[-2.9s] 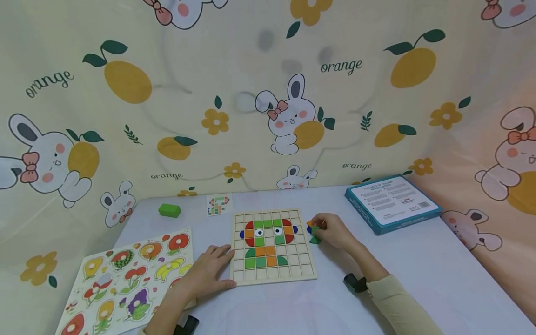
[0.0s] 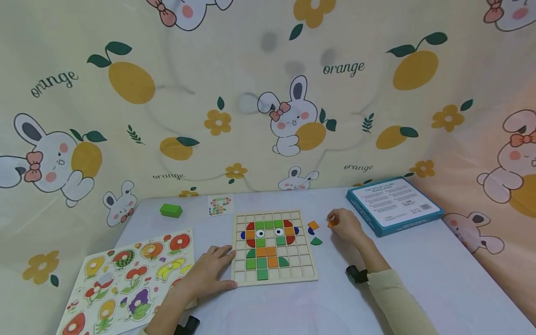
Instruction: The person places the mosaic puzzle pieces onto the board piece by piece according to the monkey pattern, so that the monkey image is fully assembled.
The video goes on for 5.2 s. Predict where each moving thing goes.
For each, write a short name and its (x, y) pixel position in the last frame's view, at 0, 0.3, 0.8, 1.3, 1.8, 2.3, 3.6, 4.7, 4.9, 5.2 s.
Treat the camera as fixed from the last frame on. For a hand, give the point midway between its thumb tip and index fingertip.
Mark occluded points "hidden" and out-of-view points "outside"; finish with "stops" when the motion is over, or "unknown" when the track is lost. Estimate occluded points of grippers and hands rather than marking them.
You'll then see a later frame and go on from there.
orange square tile: (333, 221) (332, 223) (295, 238) (273, 271) stops
orange square tile: (313, 225) (313, 225) (313, 225) (313, 225) (313, 225) hidden (317, 228) (258, 267) (251, 275) (251, 275)
right hand: (335, 224) (335, 225) (299, 235) (275, 268) (276, 274) (299, 232) (321, 229) (259, 265) (252, 273) (252, 272)

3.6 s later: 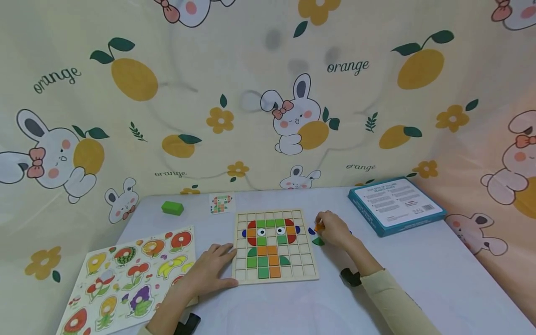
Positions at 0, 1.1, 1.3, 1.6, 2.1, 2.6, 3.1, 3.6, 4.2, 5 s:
orange square tile: (319, 227) (259, 266) (253, 274) stops
green quarter-circle tile: (317, 241) (317, 241) (317, 241) (317, 241) (317, 241) (317, 241) (317, 241) (317, 241) (318, 242) (248, 268)
right hand: (322, 228) (261, 264) (254, 272) (253, 271) (253, 271) (254, 277) (279, 255) (321, 240) (323, 243) (250, 268)

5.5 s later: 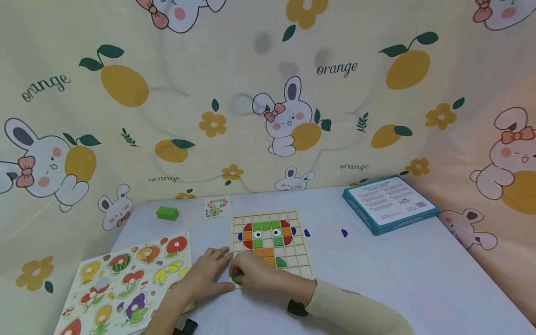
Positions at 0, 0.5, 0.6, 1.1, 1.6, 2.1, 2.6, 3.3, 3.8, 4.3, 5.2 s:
blue semicircle tile: (344, 233) (344, 233) (344, 233) (344, 233) (344, 233) (344, 233) (344, 233) (342, 232) (341, 235) (339, 236) (239, 264)
right hand: (238, 280) (244, 285) (246, 289) (247, 296) (246, 299) (243, 301) (244, 298) (341, 233) (346, 236) (341, 237) (245, 263)

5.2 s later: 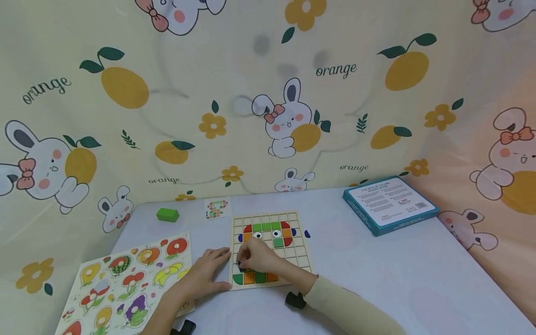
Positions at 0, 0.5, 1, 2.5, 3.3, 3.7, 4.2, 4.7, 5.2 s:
blue semicircle tile: (307, 234) (307, 234) (307, 234) (305, 233) (308, 237) (299, 227) (261, 238) (240, 255) (241, 256)
right hand: (245, 264) (242, 266) (242, 278) (309, 231) (313, 239) (302, 231) (265, 243) (244, 253) (246, 248)

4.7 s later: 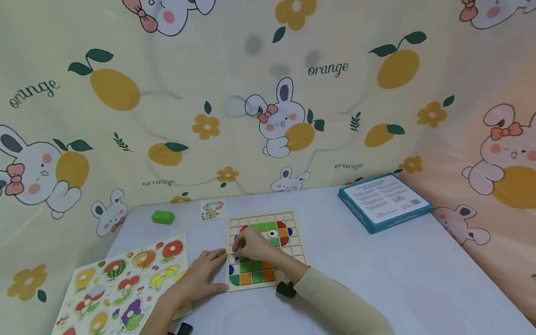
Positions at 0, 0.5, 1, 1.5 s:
right hand: (240, 253) (242, 248) (240, 270) (239, 270)

